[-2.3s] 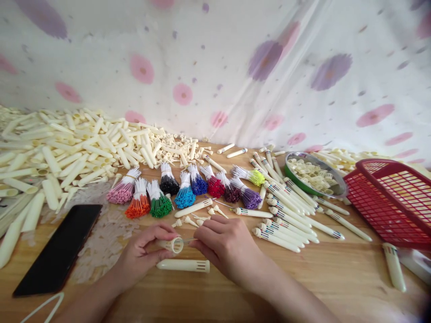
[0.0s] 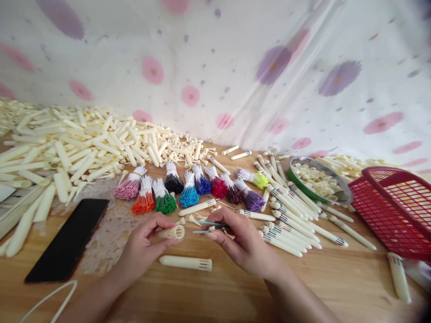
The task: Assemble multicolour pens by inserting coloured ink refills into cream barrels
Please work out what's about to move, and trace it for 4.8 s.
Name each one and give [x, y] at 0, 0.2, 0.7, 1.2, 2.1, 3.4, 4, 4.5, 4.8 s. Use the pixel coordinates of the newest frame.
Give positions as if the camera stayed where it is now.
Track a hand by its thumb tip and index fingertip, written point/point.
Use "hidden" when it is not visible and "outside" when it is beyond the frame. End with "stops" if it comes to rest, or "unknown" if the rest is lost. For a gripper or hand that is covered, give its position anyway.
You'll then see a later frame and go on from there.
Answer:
cream slotted pen barrel: [171, 233] [174, 235] [173, 240] [169, 229] [121, 223] [132, 223] [165, 231] [165, 232] [165, 237]
teal tweezers: [212, 228] [204, 223] [195, 233] [208, 214] [236, 228] stops
orange ink refill: hidden hidden hidden hidden hidden [147, 215] [186, 226] [183, 229] [175, 231]
left hand: [176, 237]/[172, 231] [180, 239]/[182, 226] [179, 241]/[182, 234] [175, 233]/[173, 225] [117, 205]/[116, 205] [139, 204]/[135, 203] [165, 234]/[166, 228] [167, 235]/[168, 228] [169, 239]/[171, 231]
right hand: [207, 236]/[205, 231] [201, 229]/[198, 228] [195, 241]/[196, 243] [207, 218]/[201, 219] [151, 210]/[158, 208] [168, 216]/[158, 215] [206, 221]/[196, 224] [203, 228]/[191, 231] [186, 237]/[173, 232]

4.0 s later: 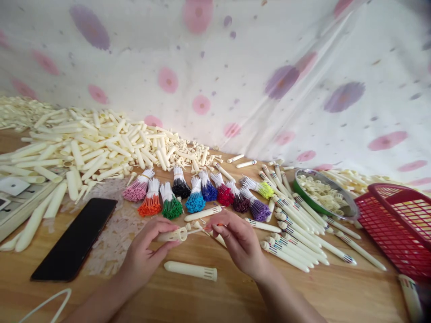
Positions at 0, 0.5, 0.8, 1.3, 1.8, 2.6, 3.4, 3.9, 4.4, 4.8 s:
cream slotted pen barrel: [173, 235] [173, 236] [173, 240] [176, 243] [178, 249] [173, 235] [181, 250] stops
teal tweezers: [246, 236] [246, 236] [246, 236] [246, 236] [246, 236] hidden hidden [204, 241] [206, 243] [204, 245]
orange ink refill: [197, 231] [195, 233] [186, 235] [192, 237] hidden hidden hidden hidden hidden hidden
left hand: [173, 238]/[175, 232] [175, 239]/[176, 232] [177, 243]/[180, 235] [177, 245]/[179, 239] [175, 246]/[178, 246] [173, 236]/[174, 232] [179, 251]/[191, 246] [182, 250]/[192, 242] [182, 253]/[188, 240] [184, 252]/[185, 244]
right hand: [217, 226]/[207, 229] [215, 234]/[203, 235] [196, 241]/[185, 236] [201, 240]/[193, 239] [191, 253]/[182, 259] [223, 221]/[222, 225] [225, 232]/[220, 225] [216, 237]/[216, 246] [217, 238]/[221, 251] [214, 241]/[215, 255]

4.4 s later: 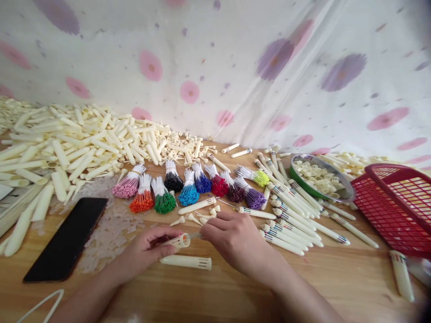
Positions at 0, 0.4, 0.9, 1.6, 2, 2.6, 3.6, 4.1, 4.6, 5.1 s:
cream slotted pen barrel: [176, 242] [175, 242] [169, 233] [147, 229] [148, 222] [152, 223] [167, 228] [166, 228] [170, 230] [170, 234]
teal tweezers: [196, 236] [192, 239] [229, 220] [232, 217] stops
green ink refill: hidden hidden hidden hidden hidden [186, 207] [188, 211] [185, 215] [184, 216] [180, 224]
left hand: [174, 247]/[180, 234] [176, 246]/[176, 238] [171, 236]/[168, 231] [150, 209]/[145, 208] [151, 205]/[146, 204] [158, 212]/[152, 211] [172, 229]/[164, 227] [171, 227]/[164, 225] [174, 231]/[173, 228] [175, 237]/[174, 231]
right hand: [208, 230]/[212, 243] [204, 233]/[205, 248] [232, 220]/[234, 222] [163, 212]/[160, 202] [161, 209]/[163, 209] [203, 207]/[195, 203] [200, 199]/[200, 200] [193, 206]/[192, 208] [187, 205]/[190, 208] [177, 221]/[186, 226]

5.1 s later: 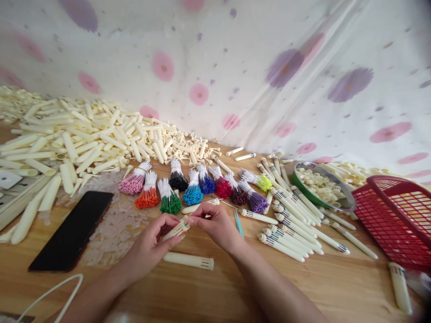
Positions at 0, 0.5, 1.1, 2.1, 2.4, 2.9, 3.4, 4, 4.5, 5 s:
cream slotted pen barrel: [175, 231] [176, 233] [179, 238] [167, 219] [167, 219] [160, 213] [167, 213] [170, 220] [155, 214] [153, 220]
black ink refill: hidden hidden hidden hidden hidden hidden hidden [182, 188] [191, 200] [173, 217]
cream pen plunger cap: [183, 220] [183, 220] [183, 220] [183, 220] [183, 220] [183, 220] [180, 229] [176, 246] stops
cream pen plunger cap: [194, 218] [194, 218] [194, 218] [194, 218] [194, 218] [194, 218] [195, 228] [200, 248] stops
left hand: [180, 234]/[179, 229] [181, 238]/[181, 233] [181, 241]/[187, 234] [173, 221]/[169, 219] [175, 216]/[170, 217] [166, 212]/[163, 212] [172, 213]/[169, 212] [178, 208]/[175, 208] [170, 209]/[166, 200] [172, 214]/[170, 218]
right hand: [184, 219]/[192, 224] [189, 227]/[186, 231] [196, 232]/[185, 238] [199, 197]/[194, 195] [180, 183]/[176, 174] [186, 177]/[185, 181] [184, 186]/[184, 188] [183, 203]/[185, 204] [201, 220]/[199, 223] [191, 222]/[190, 222]

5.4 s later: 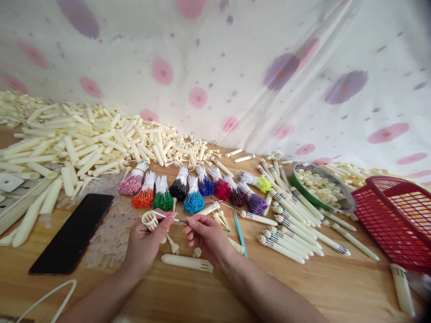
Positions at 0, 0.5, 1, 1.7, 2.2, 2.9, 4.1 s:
cream slotted pen barrel: [152, 223] [178, 231] [181, 236] [180, 233] [179, 234] [178, 231] [165, 231]
teal tweezers: [240, 233] [240, 233] [240, 233] [240, 233] [240, 233] [240, 233] [195, 241]
black ink refill: [172, 218] [209, 216] [204, 224] [194, 225] hidden hidden hidden
left hand: [171, 216]/[170, 218] [184, 235]/[183, 232] [186, 240]/[187, 236] [180, 234]/[183, 229] [176, 232]/[182, 232] [181, 233]/[180, 231] [166, 226]/[162, 229]
right hand: [188, 218]/[187, 226] [229, 208]/[229, 213] [219, 217]/[217, 222] [195, 228]/[192, 229] [192, 238]/[184, 239] [234, 221]/[239, 225] [190, 245]/[195, 248]

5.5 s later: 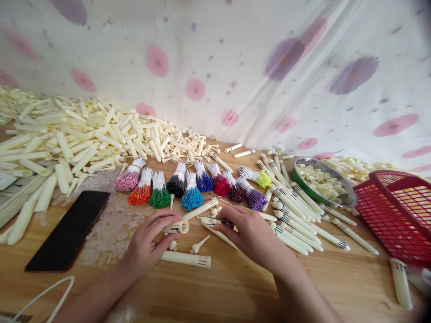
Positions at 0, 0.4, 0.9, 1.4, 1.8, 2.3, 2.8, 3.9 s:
cream slotted pen barrel: [176, 228] [167, 220] [170, 219] [172, 219] [174, 217] [174, 223] [180, 228] [178, 228]
teal tweezers: [217, 222] [232, 217] hidden hidden hidden hidden hidden hidden
cream slotted pen barrel: [186, 259] [186, 259] [186, 259] [186, 259] [186, 259] [181, 283] [176, 305] hidden
light blue ink refill: hidden hidden hidden hidden hidden [189, 208] [202, 210] [190, 218]
left hand: [174, 227]/[181, 221] [171, 220]/[169, 215] [175, 221]/[174, 215] [177, 221]/[176, 217] [181, 217]/[180, 216] [185, 216]/[183, 217] [183, 228]/[182, 226] [182, 229]/[183, 226]
right hand: [215, 225]/[220, 228] [233, 218]/[236, 220] [194, 202]/[188, 188] [192, 202]/[190, 200] [191, 201]/[187, 199] [202, 212]/[192, 207] [221, 205]/[218, 203] [202, 216]/[196, 217]

